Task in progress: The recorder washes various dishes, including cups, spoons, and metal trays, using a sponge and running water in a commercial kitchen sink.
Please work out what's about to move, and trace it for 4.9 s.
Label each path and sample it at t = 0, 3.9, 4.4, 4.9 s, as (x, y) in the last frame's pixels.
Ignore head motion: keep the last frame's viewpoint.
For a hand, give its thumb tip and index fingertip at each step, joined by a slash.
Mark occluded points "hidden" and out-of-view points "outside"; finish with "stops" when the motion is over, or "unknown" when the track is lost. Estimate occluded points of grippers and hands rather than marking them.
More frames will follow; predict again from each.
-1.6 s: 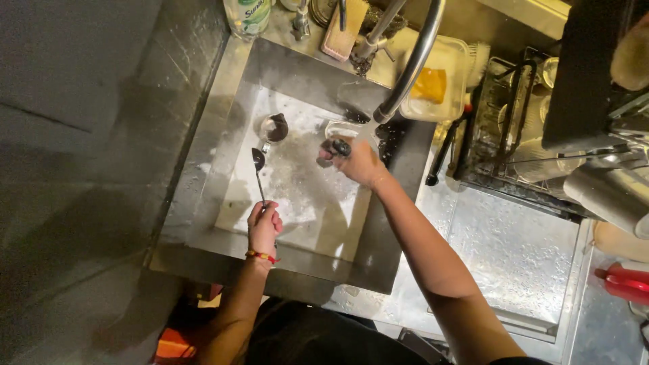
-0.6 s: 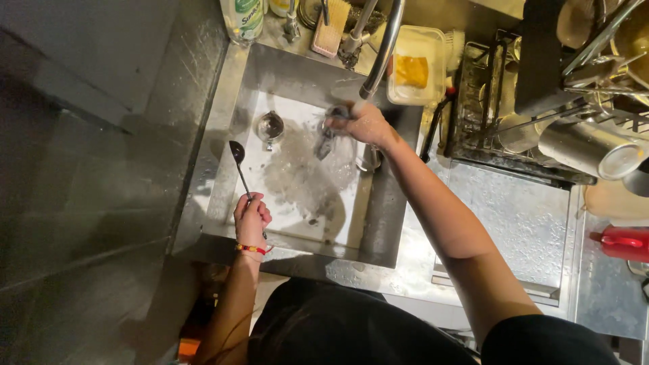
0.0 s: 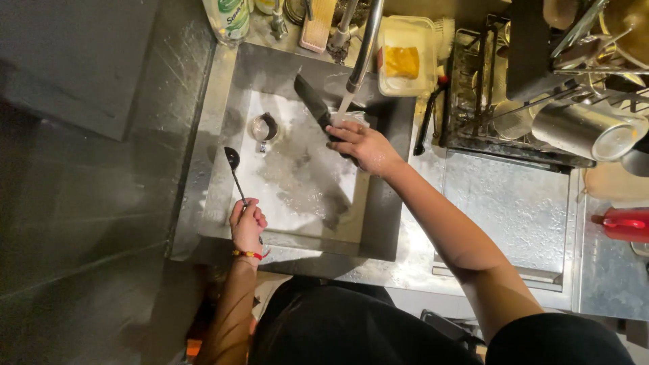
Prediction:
black long-handled spoon: (239, 187) (318, 153) (303, 167) (298, 152)
left hand: (255, 201)/(255, 202) (313, 134)/(320, 143) (299, 154)/(302, 154) (295, 142)/(301, 137)
right hand: (347, 154)/(330, 145) (626, 117)/(634, 104) (406, 214)/(427, 200) (298, 113)/(297, 103)

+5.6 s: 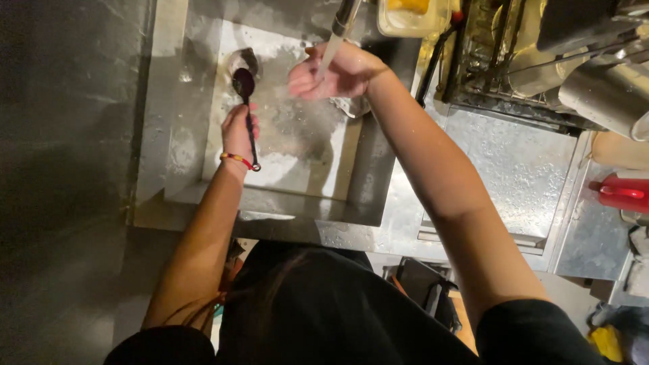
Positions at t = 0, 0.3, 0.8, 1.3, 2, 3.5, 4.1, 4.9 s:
black long-handled spoon: (248, 117) (257, 119) (297, 99) (298, 97) (353, 179) hidden hidden hidden
oval metal tray: hidden hidden hidden hidden (327, 110) (314, 89) (294, 145) (311, 164)
yellow and green sponge: (408, 5) (408, 5) (408, 5) (408, 5) (408, 5) (408, 5) outside (308, 140)
left hand: (246, 107)/(255, 107) (255, 115)/(260, 103) (311, 183)/(322, 176) (306, 184)/(316, 168) (319, 134)/(312, 93) (303, 79)/(328, 85) (280, 147)/(310, 144) (287, 138)/(323, 145)
right hand: (306, 55)/(295, 78) (293, 73)/(291, 75) (296, 98)/(292, 93) (297, 91)/(294, 87) (348, 187)/(344, 175) unknown

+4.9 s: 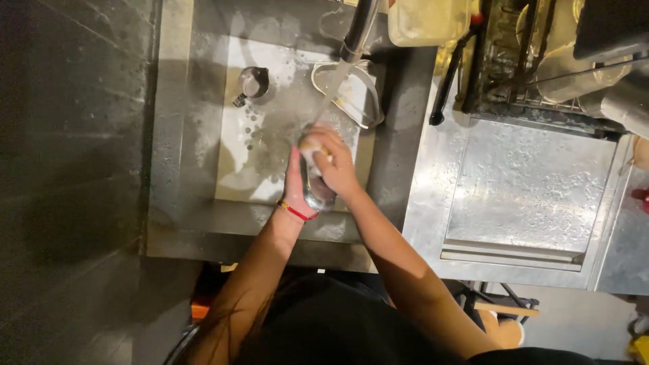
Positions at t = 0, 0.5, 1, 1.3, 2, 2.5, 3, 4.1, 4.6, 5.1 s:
oval metal tray: (316, 174) (288, 164) (297, 149) (287, 152) (273, 143) (286, 92) (300, 71) (298, 86) (331, 144) (380, 219)
yellow and green sponge: (312, 151) (295, 180) (317, 195) (341, 144) (360, 107) (422, 1) stops
left hand: (290, 147)/(329, 153) (273, 157)/(293, 148) (300, 156)/(305, 149) (265, 135)/(299, 135) (241, 136)/(277, 119) (261, 90)/(292, 62) (294, 83)/(300, 72) (282, 61)/(312, 68) (300, 121)/(300, 139) (303, 176)/(303, 172)
right hand: (315, 154)/(311, 140) (299, 185)/(288, 169) (312, 174)/(313, 177) (344, 141)/(337, 138) (367, 110)/(357, 106) (353, 19)/(360, 6) (293, 85)/(297, 73) (318, 96)/(314, 114) (339, 150)/(344, 146) (395, 231)/(392, 220)

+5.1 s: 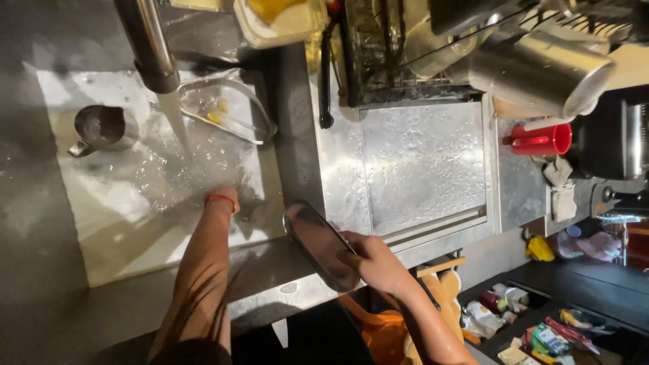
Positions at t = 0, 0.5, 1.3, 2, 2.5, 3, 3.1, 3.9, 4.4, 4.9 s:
oval metal tray: (321, 245) (498, 249) outside outside hidden hidden hidden hidden hidden hidden
light wooden chopsticks: hidden (184, 127) (182, 113) (179, 97) (173, 118) (198, 103) (203, 89) (76, 203) (76, 201) (90, 208)
left hand: (230, 206)/(229, 200) (192, 113)/(194, 119) (213, 121)/(209, 119) (195, 119)/(164, 90) (165, 112)/(172, 112) (220, 124)/(211, 111) (210, 137)/(210, 136) (102, 257)/(90, 239) (105, 252)/(94, 235) (119, 259)/(106, 242)
right hand: (340, 255)/(334, 242) (540, 285)/(523, 247) outside outside (603, 151)/(606, 144) (283, 260)/(286, 221) (308, 281)/(312, 244) (141, 97)/(142, 144) (171, 103)/(168, 114) (279, 233)/(272, 215)

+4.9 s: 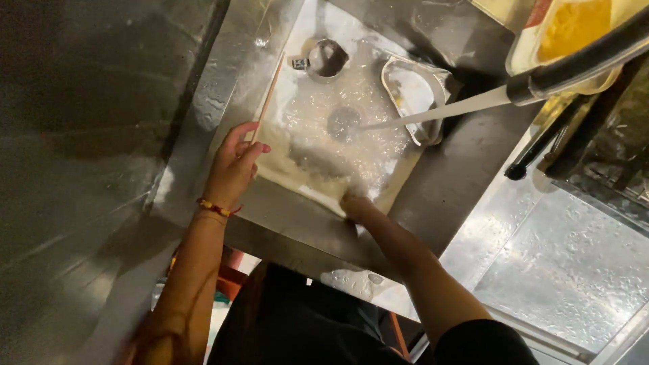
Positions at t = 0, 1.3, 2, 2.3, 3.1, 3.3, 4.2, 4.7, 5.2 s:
yellow and green sponge: (574, 27) (574, 27) (598, 31) (384, 151) (378, 164) (428, 151) (374, 195) (369, 248) (399, 174)
light wooden chopsticks: (269, 96) (385, 62) (383, 69) (395, 136) (389, 157) (378, 185) (382, 166) (383, 161) (391, 163)
left hand: (260, 146)/(258, 127) (386, 83)/(396, 88) (379, 102)/(387, 107) (374, 151)/(370, 165) (363, 188)/(355, 187) (338, 206)/(336, 208) (384, 148)/(394, 150) (413, 102)/(416, 100) (422, 111)/(422, 111)
right hand: (346, 211)/(351, 193) (383, 107)/(386, 99) (570, 45)/(589, 27) (400, 139)/(388, 137) (388, 140)/(376, 141) (440, 129)/(429, 132) (372, 165)/(368, 167) (373, 209)/(361, 209) (389, 141)/(386, 143)

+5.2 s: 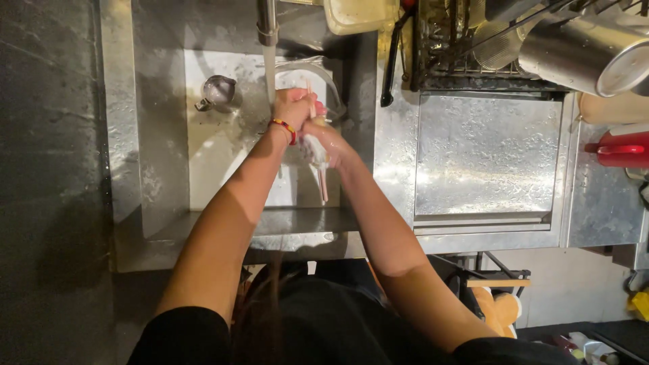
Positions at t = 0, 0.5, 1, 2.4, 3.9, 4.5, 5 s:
yellow and green sponge: (315, 146) (341, 159) (338, 170) outside outside (351, 104) (345, 101)
light wooden chopsticks: (316, 145) (319, 144) (291, 120) (271, 114) (265, 135) (311, 136) (322, 162)
left hand: (312, 96)/(313, 96) (299, 90)/(312, 92) (279, 71)/(278, 68) (263, 125)/(277, 136) (253, 156)/(271, 171) (303, 180)/(306, 193) (303, 205)/(302, 213)
right hand: (301, 129)/(302, 133) (339, 141)/(326, 146) (322, 164)/(328, 168) (272, 90)/(271, 87) (360, 6)/outside (360, 96)/(356, 74) (350, 73)/(343, 87)

